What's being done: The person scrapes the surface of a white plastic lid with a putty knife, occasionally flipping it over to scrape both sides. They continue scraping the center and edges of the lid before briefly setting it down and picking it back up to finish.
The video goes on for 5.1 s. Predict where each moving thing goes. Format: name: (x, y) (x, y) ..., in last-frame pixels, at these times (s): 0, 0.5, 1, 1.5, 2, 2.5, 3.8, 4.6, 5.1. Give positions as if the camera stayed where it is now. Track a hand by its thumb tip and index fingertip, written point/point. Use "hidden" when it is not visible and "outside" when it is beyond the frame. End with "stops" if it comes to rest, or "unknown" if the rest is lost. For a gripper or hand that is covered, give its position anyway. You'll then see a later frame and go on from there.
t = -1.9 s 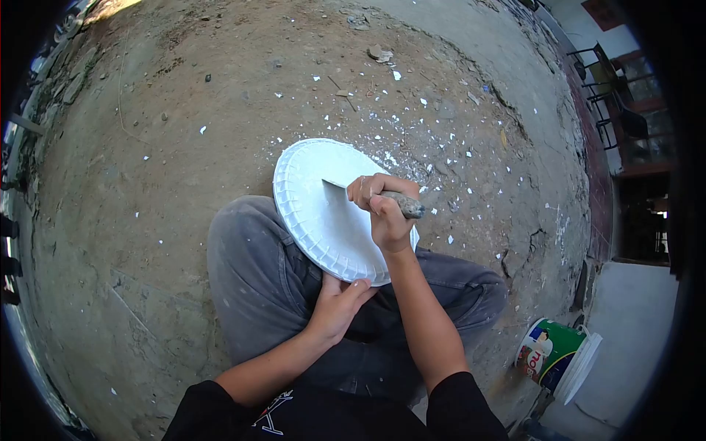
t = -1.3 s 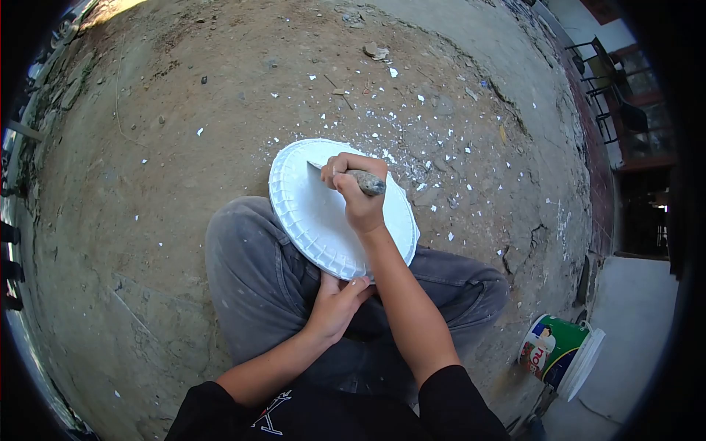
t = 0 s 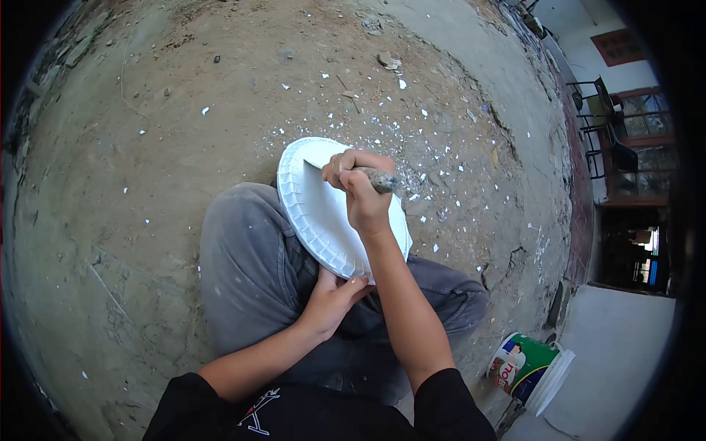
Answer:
metal putty knife: (347, 174) (373, 180) (352, 178) (375, 194) (391, 216) (388, 226) (379, 227) (394, 252) (378, 255)
right hand: (343, 175)/(348, 186) (386, 170)/(386, 188) (347, 174)/(346, 184) (386, 188)/(386, 204) (409, 214)/(404, 229) (397, 226)/(393, 240) (378, 232)/(380, 240) (411, 269)/(401, 272) (375, 271)/(375, 272)

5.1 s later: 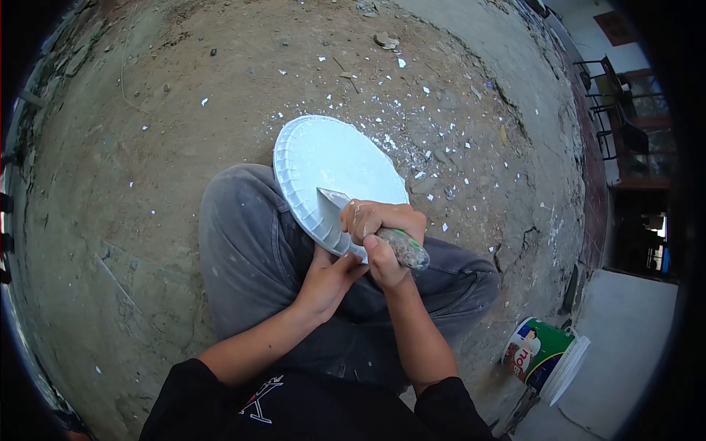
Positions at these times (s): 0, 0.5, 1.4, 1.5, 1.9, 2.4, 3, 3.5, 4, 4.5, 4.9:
white round plastic lid: (341, 189) (339, 189) outside (390, 40) (394, 69) (383, 2) (439, 125) (392, 207) (376, 204) stops
metal putty knife: (370, 225) (375, 197) (481, 243) (483, 245) (488, 246) (459, 231) (531, 218) (437, 266) (397, 219) (402, 229) (402, 225)
left hand: (355, 249)/(342, 219) (359, 252)/(348, 217) (387, 81)/(357, 39) (378, 115)/(359, 83) (372, 129)/(360, 101) (378, 109)/(368, 92) (402, 162)/(394, 154) (371, 242)/(362, 223) (365, 247)/(357, 224) (366, 251)/(358, 225) (365, 248)/(356, 219)
right hand: (366, 241)/(369, 244) (377, 196)/(376, 209) (496, 242)/(484, 253) (495, 242)/(483, 253) (496, 242)/(481, 249) (471, 222)/(465, 213) (538, 248)/(534, 226) (458, 299)/(443, 264) (415, 235)/(397, 215) (423, 245)/(405, 229) (417, 240)/(403, 226)

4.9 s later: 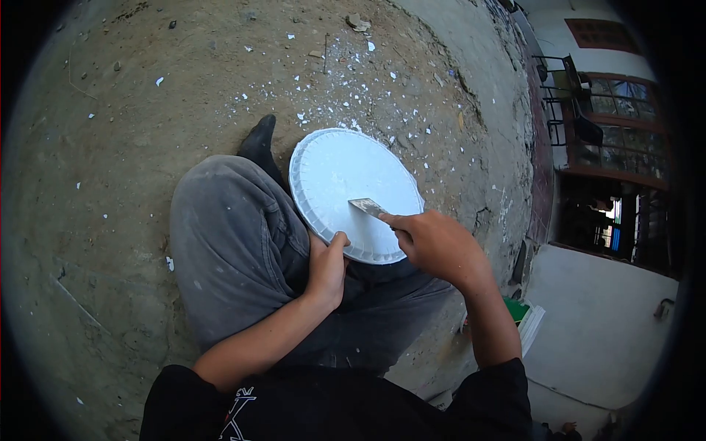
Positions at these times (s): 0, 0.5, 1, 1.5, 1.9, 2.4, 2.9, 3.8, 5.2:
metal putty knife: (388, 218) (384, 211) (387, 211) (398, 231) (413, 256) (413, 251) (396, 223) (370, 207) (378, 229)
left hand: (348, 240)/(333, 210) (347, 239)/(332, 209) (347, 239)/(336, 209) (347, 239)/(336, 209) (347, 238)/(333, 207) (348, 238)/(337, 209) (348, 238)/(339, 210) (323, 222)/(346, 210) (318, 225)/(345, 210)
right hand: (405, 233)/(388, 219) (396, 226)/(382, 211) (399, 226)/(384, 210) (414, 247)/(400, 232) (434, 272)/(420, 257) (434, 264)/(415, 250) (413, 233)/(396, 221) (387, 223)/(373, 211) (399, 244)/(381, 231)

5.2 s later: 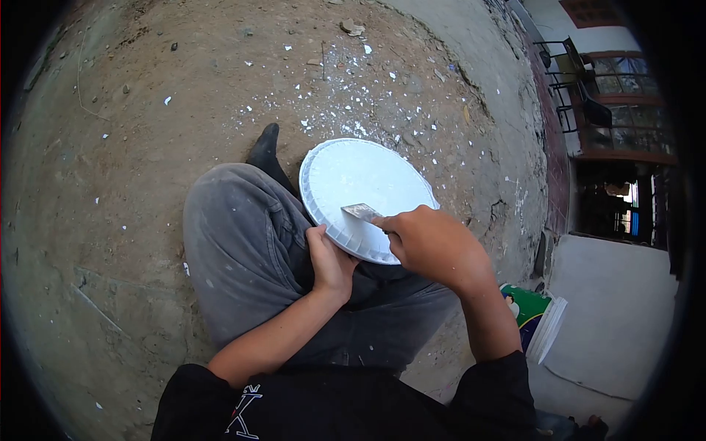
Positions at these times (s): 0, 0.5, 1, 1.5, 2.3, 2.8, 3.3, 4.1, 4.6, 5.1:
metal putty knife: (381, 223) (387, 234) (371, 229) (395, 202) (380, 198) (364, 196) (372, 191) (370, 193) (362, 194) (355, 171)
left hand: (323, 224)/(351, 208) (323, 220)/(350, 208) (323, 219)/(349, 206) (326, 218)/(348, 208) (344, 225)/(335, 206) stops
right hand: (401, 236)/(384, 225) (412, 248)/(395, 240) (396, 246)/(386, 240) (413, 214)/(392, 202) (399, 213)/(381, 200) (376, 211)/(364, 195) (385, 201)/(370, 191) (386, 205)/(370, 196) (378, 204)/(361, 194) (368, 184)/(360, 179)

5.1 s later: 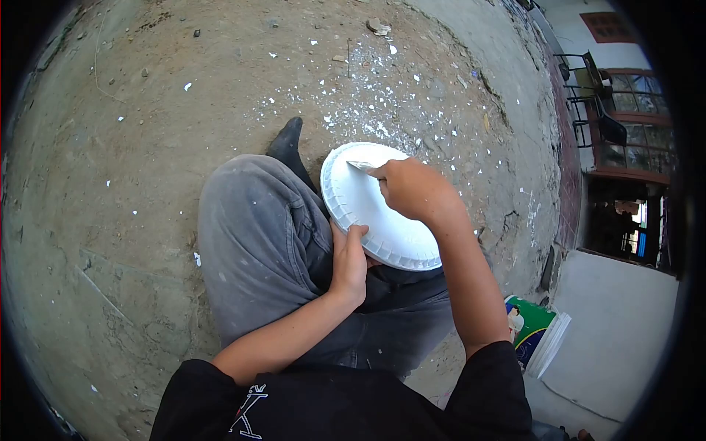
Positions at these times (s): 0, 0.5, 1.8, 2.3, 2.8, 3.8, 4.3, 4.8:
white round plastic lid: (386, 206) (387, 208) (397, 217) (396, 222) (402, 222) (378, 179) (367, 170) (362, 169)
metal putty knife: (378, 172) (385, 169) (380, 168) (394, 181) (384, 175) (446, 238) (421, 214) (414, 184)
left hand: (363, 227)/(355, 208) (364, 228)/(356, 209) (365, 227)/(359, 205) (364, 227)/(358, 207) (361, 228)/(359, 209) (384, 239)/(358, 203) (378, 238)/(350, 201) (376, 237)/(350, 203)
right hand: (391, 186)/(382, 180) (400, 181)/(381, 170) (396, 178)/(376, 168) (406, 195)/(390, 181) (385, 191)/(384, 194) (453, 259)/(448, 239) (429, 233)/(422, 213) (420, 197)/(412, 184)

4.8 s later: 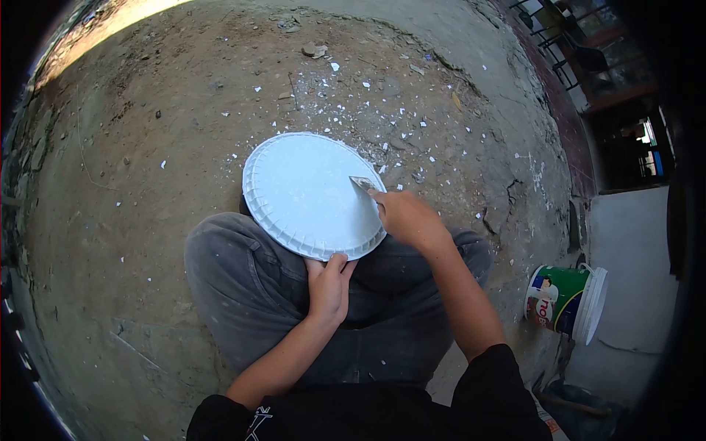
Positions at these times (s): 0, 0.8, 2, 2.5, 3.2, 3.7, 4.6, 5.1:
metal putty knife: (375, 193) (390, 184) (369, 183) (359, 163) (355, 156) (355, 158) (363, 179) (367, 179)
right hand: (383, 204)/(374, 193) (392, 199)/(391, 197) (374, 196)/(365, 179) (362, 174)/(362, 175) (358, 169)/(358, 171) (361, 169)/(361, 171) (372, 187)/(357, 179) (380, 191)/(363, 183)

